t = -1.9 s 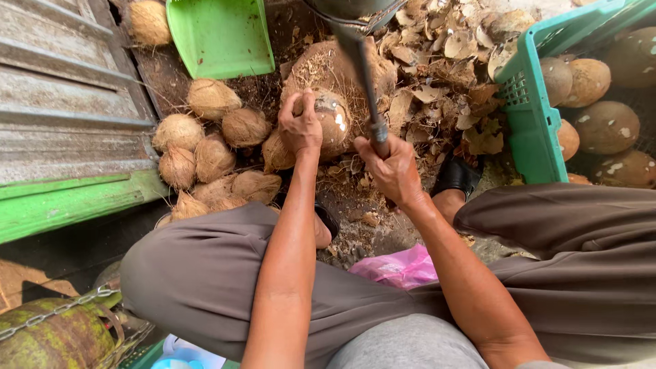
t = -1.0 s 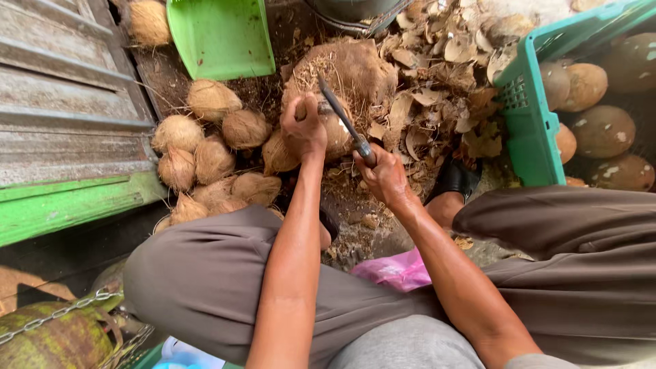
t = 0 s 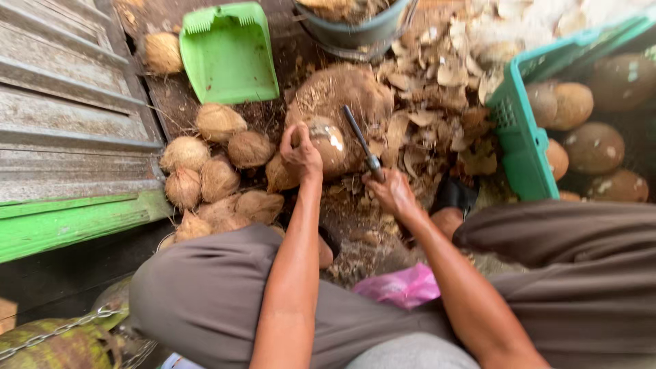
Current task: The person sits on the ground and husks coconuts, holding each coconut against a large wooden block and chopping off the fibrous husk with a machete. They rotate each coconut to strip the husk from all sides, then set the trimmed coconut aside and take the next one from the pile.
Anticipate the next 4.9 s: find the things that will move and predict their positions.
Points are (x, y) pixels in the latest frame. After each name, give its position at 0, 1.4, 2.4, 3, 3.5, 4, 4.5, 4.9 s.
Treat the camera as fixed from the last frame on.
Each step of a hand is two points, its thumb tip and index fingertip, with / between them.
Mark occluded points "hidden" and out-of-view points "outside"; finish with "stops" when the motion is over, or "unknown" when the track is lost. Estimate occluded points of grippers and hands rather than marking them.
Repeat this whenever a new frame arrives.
machete with wooden handle: (373, 162) (370, 163) (372, 148) (374, 155) (376, 144) (375, 147) (373, 148) (358, 164)
right hand: (362, 172)/(370, 183) (361, 182)/(365, 189) (362, 171)/(376, 184) (351, 168)/(364, 184) (357, 164)/(371, 182) (357, 170)/(368, 187) (358, 171)/(368, 182) (348, 182)/(361, 194)

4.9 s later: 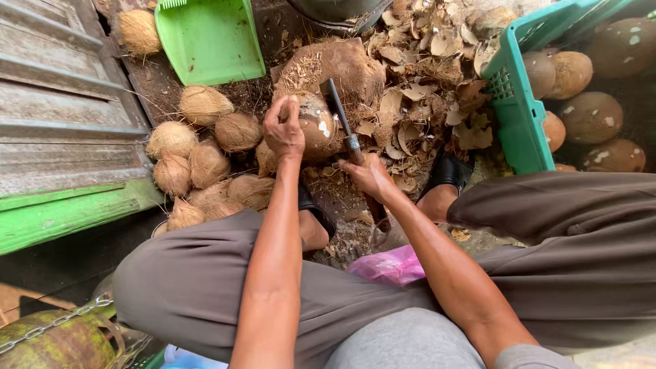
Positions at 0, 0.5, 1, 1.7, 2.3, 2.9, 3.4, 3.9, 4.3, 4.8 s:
machete with wooden handle: (352, 142) (379, 111) (364, 136) (368, 136) (358, 139) (368, 140) (356, 130) (369, 142) (372, 144) (366, 132)
left hand: (297, 99)/(288, 94) (317, 106)/(295, 102) (302, 89)/(288, 99) (328, 106)/(286, 102) (309, 93)/(287, 106) (320, 96)/(283, 106) (298, 107)/(283, 112) (303, 110)/(291, 106) (301, 116)/(278, 116) (318, 135)/(284, 103)
right hand: (341, 162)/(356, 174) (362, 134)/(375, 151) (354, 151)/(369, 167) (359, 154)/(366, 166) (350, 155)/(365, 169) (362, 159)/(372, 166) (347, 148)/(362, 161) (368, 155)/(379, 165) (362, 162)/(380, 170) (358, 153)/(373, 159)

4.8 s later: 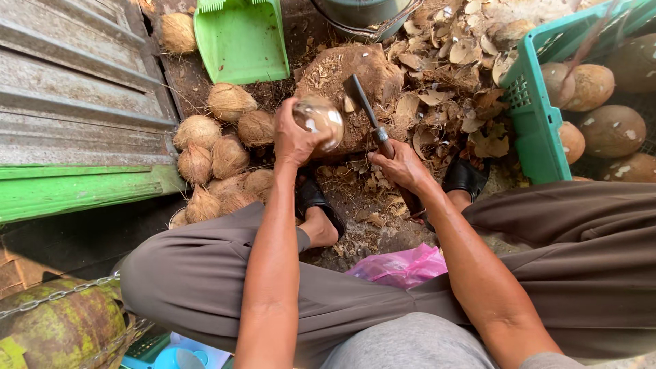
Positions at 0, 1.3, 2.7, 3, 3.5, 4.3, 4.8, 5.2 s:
brown coconut with white chipped spots: (316, 126) (327, 130) (333, 127) (327, 129) stops
machete with wooden handle: (380, 134) (377, 137) (371, 136) (380, 143) (372, 134) (377, 137) (367, 142) (373, 131)
left hand: (333, 135)/(302, 103) (322, 104)/(311, 99) (320, 104)/(311, 105) (316, 102)/(316, 101) (315, 108)/(306, 107) (319, 99)/(315, 100) (315, 104)/(311, 110) (316, 106)/(310, 110)
right hand: (371, 155)/(385, 162) (369, 155)/(380, 164) (361, 150)/(374, 167) (367, 154)/(377, 168) (358, 153)/(371, 167) (366, 150)/(374, 166) (358, 155)/(362, 165) (362, 149)/(375, 166)

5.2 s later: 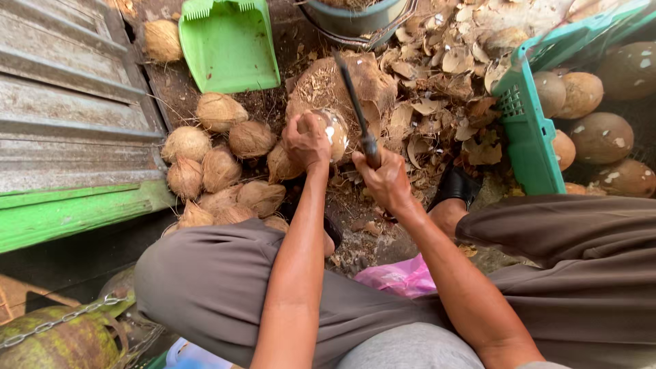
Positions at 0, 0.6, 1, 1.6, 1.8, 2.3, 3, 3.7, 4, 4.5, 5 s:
machete with wooden handle: (368, 141) (362, 151) (367, 155) (363, 155) (376, 140) (371, 155) (370, 159) (377, 143) (367, 155) (366, 161) (381, 138)
left hand: (310, 117)/(303, 120) (308, 119)/(303, 120) (306, 116)/(302, 117) (322, 118)/(288, 109) (325, 123)/(298, 111) (315, 115)/(303, 113) (317, 120)/(305, 114) (317, 119)/(305, 115) (315, 120)/(305, 115) (322, 120)/(305, 112) (324, 116)/(296, 117)
right hand: (357, 160)/(371, 176) (352, 165)/(365, 178) (356, 167)/(367, 180) (353, 175)/(360, 181) (363, 158)/(371, 163) (359, 166)/(371, 178) (360, 178)/(373, 185) (365, 165)/(377, 177) (354, 173)/(367, 179) (352, 179)/(366, 182) (367, 157)/(376, 169)

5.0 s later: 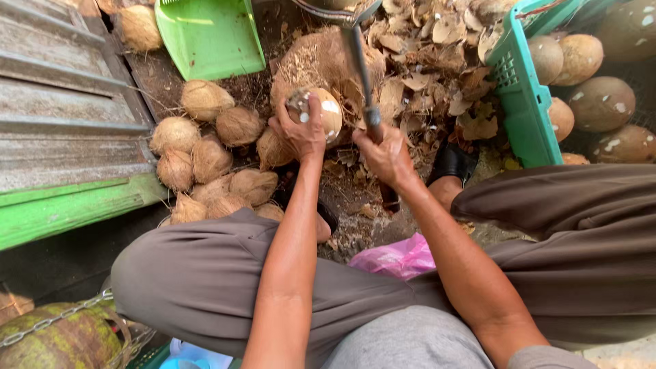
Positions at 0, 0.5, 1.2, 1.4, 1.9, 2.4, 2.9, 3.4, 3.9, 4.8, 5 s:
machete with wooden handle: (372, 116) (368, 119) (365, 126) (364, 127) (364, 124) (356, 131) (360, 129) (359, 134) (373, 112) (362, 137) (369, 129)
left hand: (313, 97)/(285, 99) (318, 98)/(285, 99) (309, 99)/(271, 90) (322, 106)/(286, 92) (303, 94)/(287, 89) (308, 90)/(297, 87) (311, 92)/(298, 88) (308, 94)/(296, 88) (312, 97)/(290, 88) (301, 94)/(287, 95) (304, 94)/(280, 103)
right hand: (359, 136)/(369, 149) (356, 143)/(367, 156) (358, 148)/(375, 157) (354, 147)/(373, 157) (353, 140)/(366, 153) (351, 143)/(363, 159) (351, 146)/(363, 160) (351, 136)/(364, 153) (357, 131)/(367, 142) (357, 152)/(362, 162) (360, 149)/(373, 159)

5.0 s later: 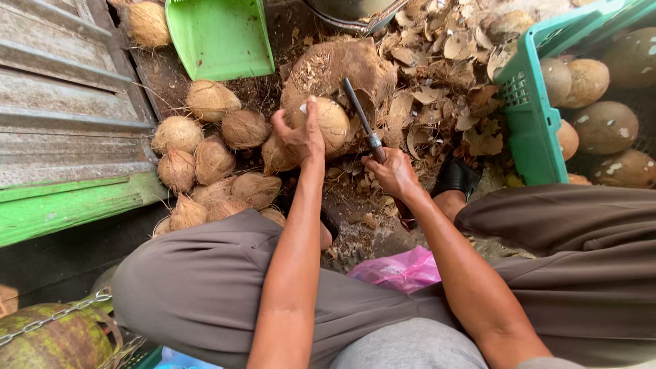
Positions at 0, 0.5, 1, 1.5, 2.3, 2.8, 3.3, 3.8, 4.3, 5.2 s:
brown coconut with white chipped spots: (321, 126) (317, 125) (320, 126) (321, 128) (319, 129) (317, 128) (317, 126) (317, 124) (314, 127) (306, 131)
machete with wooden handle: (374, 140) (365, 146) (371, 144) (361, 148) (384, 139) (379, 134) (381, 122) (378, 131) (374, 129) (365, 144)
left hand: (312, 102)/(286, 110) (305, 96)/(304, 104) (305, 89)/(305, 97) (306, 97)/(304, 100) (316, 107)/(296, 107) (323, 107)/(302, 97) (309, 99)/(299, 100) (311, 100)/(299, 101) (302, 99)/(295, 101) (298, 110)/(284, 102)
right hand: (364, 160)/(377, 171) (358, 156)/(371, 171) (361, 155)/(369, 167) (355, 161)/(363, 174) (369, 160)/(382, 165) (369, 150)/(379, 154) (365, 141)/(374, 156) (358, 146)/(367, 161) (355, 141)/(368, 159) (353, 160)/(368, 171)

